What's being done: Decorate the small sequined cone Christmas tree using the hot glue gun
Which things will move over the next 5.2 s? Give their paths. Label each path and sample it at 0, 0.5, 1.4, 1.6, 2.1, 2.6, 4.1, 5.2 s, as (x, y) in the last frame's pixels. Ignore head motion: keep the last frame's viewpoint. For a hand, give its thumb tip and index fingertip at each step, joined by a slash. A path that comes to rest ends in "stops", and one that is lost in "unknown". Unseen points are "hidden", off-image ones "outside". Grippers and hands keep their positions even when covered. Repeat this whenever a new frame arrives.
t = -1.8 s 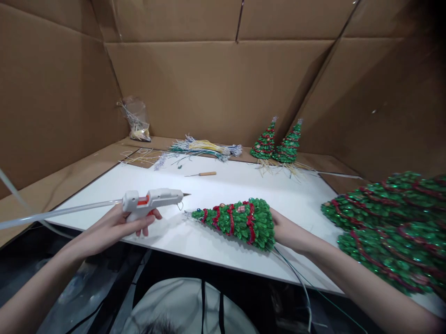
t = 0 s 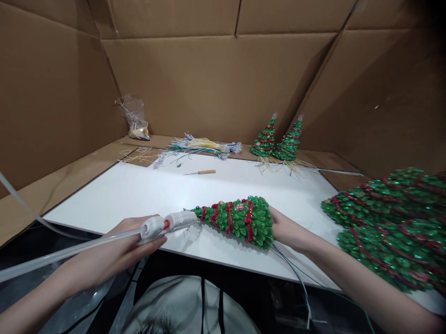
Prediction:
left hand: (157, 244)/(164, 234) (158, 244)/(166, 233) (157, 245)/(161, 238) (158, 244)/(161, 239) (158, 242)/(161, 238) (159, 241)/(159, 240) stops

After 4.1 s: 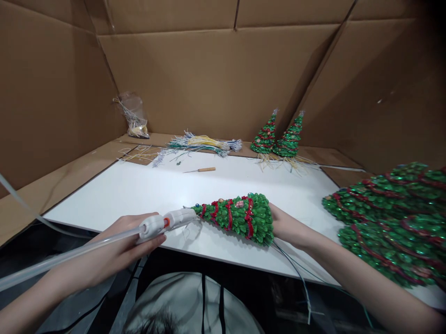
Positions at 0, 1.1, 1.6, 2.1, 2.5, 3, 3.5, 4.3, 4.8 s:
white hot glue gun: (165, 223) (165, 222) (164, 221) (152, 218) (142, 188) stops
left hand: (162, 240)/(158, 241) (156, 242)/(157, 239) (156, 239)/(157, 238) (152, 235)/(148, 236) (150, 199)/(150, 199) (152, 197)/(146, 199) (102, 233)/(101, 234) (194, 234)/(200, 222) (195, 232)/(201, 225)
right hand: (243, 226)/(227, 209) (245, 229)/(230, 209) (244, 228)/(230, 212) (245, 227)/(231, 212) (243, 223)/(232, 207) (244, 218)/(231, 205) (244, 223)/(232, 206) (244, 219)/(234, 210) (245, 218)/(238, 214)

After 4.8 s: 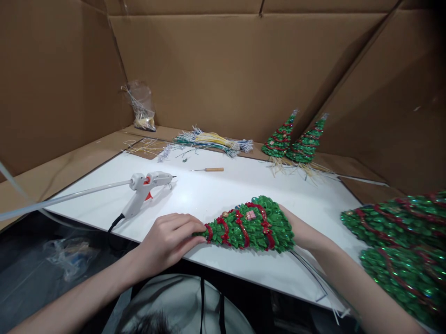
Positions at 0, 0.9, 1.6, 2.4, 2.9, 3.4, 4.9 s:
left hand: (200, 240)/(207, 233) (205, 237)/(211, 225) (204, 237)/(212, 225) (206, 237)/(212, 227) (206, 236)/(211, 227) (206, 235)/(211, 232) (200, 236)/(206, 225)
right hand: (257, 230)/(248, 223) (257, 233)/(262, 231) (256, 232)/(245, 217) (257, 229)/(253, 223) (261, 226)/(264, 231) (261, 224)/(258, 224) (259, 226)/(257, 222)

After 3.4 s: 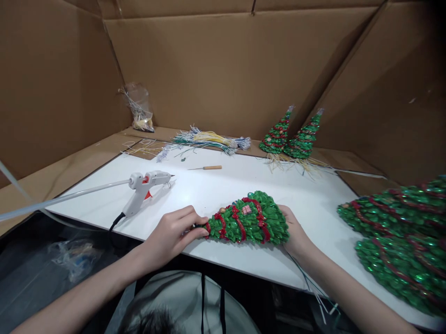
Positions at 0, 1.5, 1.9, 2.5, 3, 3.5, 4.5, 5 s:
small green Christmas tree with red garland: (249, 221) (248, 220) (247, 220) (247, 220) (247, 221) (247, 220) (251, 215) (252, 210)
left hand: (204, 230)/(209, 227) (198, 232)/(204, 221) (196, 232)/(203, 222) (193, 233)/(203, 222) (197, 233)/(203, 222) (197, 233)/(204, 221) (197, 222)/(208, 214) (202, 213)/(211, 205)
right hand: (258, 219)/(255, 219) (256, 220)/(253, 217) (256, 219)/(255, 219) (256, 218)/(257, 222) (256, 217)/(258, 222) (259, 218)/(256, 217) (261, 215)/(259, 211) (264, 212)/(262, 208)

